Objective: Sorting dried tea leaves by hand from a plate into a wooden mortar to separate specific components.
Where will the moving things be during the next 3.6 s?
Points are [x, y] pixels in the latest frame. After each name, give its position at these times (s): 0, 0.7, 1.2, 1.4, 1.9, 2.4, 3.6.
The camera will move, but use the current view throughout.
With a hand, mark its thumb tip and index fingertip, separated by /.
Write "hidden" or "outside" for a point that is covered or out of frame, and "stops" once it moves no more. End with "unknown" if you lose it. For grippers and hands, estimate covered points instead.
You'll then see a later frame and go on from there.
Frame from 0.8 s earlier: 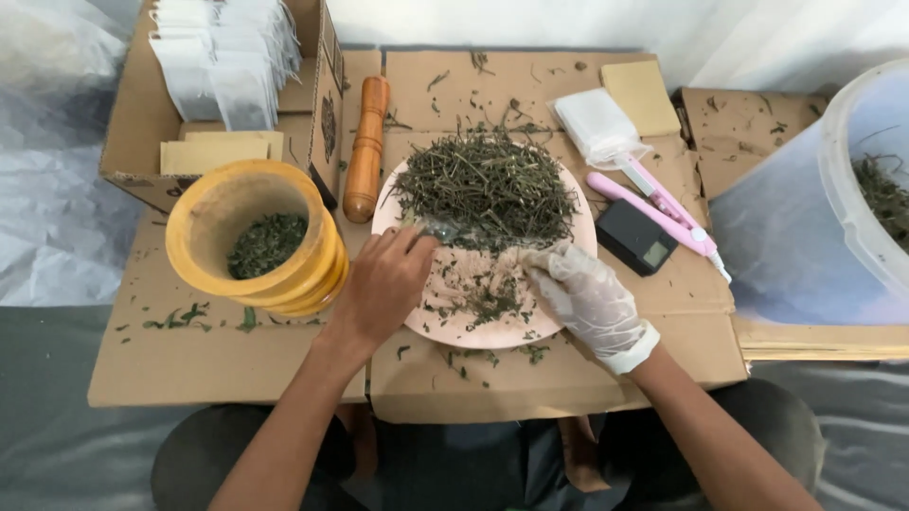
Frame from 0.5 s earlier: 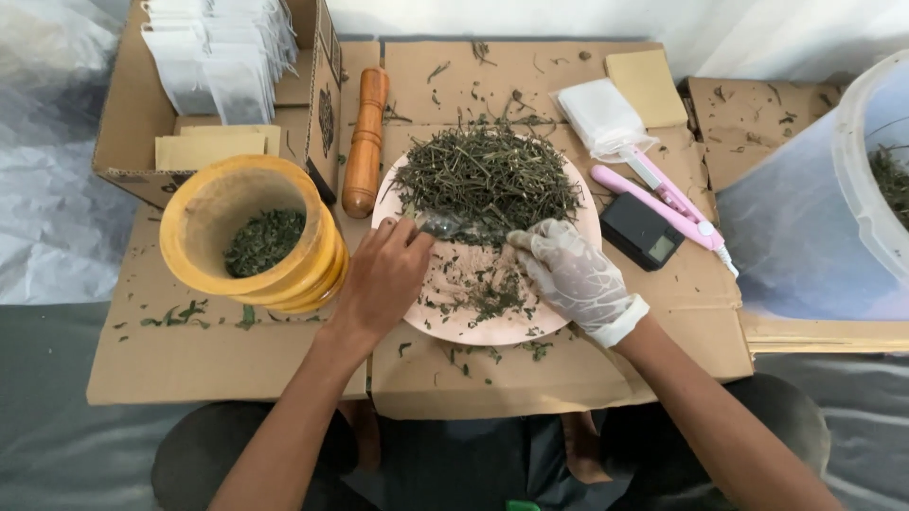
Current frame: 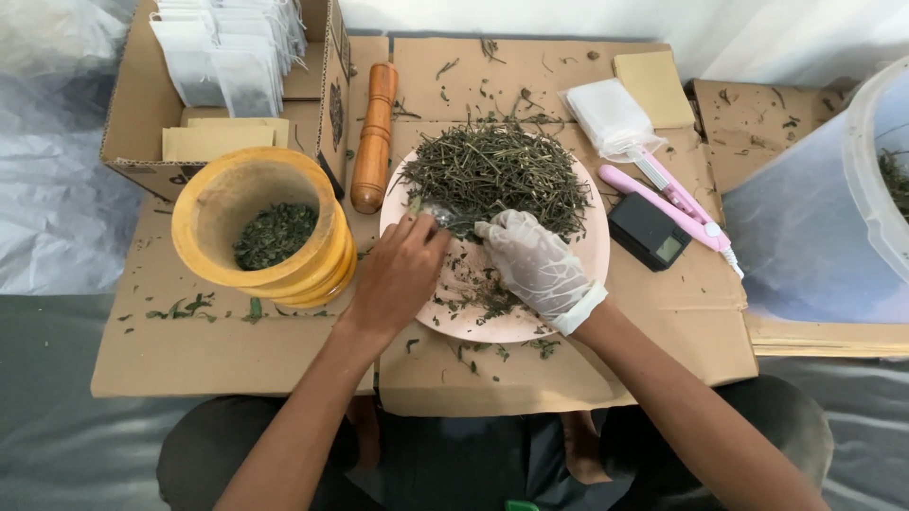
pinch of dried tea leaves: hidden [472, 235] [488, 230] [500, 225] hidden hidden hidden
left hand: [440, 248]/[446, 244] [449, 245]/[454, 247] [447, 244]/[449, 246] [450, 246]/[451, 247] [447, 245]/[446, 247] [457, 237]/[449, 242] [285, 177]/[273, 197]
right hand: [487, 248]/[483, 231] [484, 243]/[475, 231] [489, 242]/[491, 234] [501, 244]/[499, 235] [266, 197]/[257, 185] [464, 234]/[466, 225] [533, 243]/[517, 230]

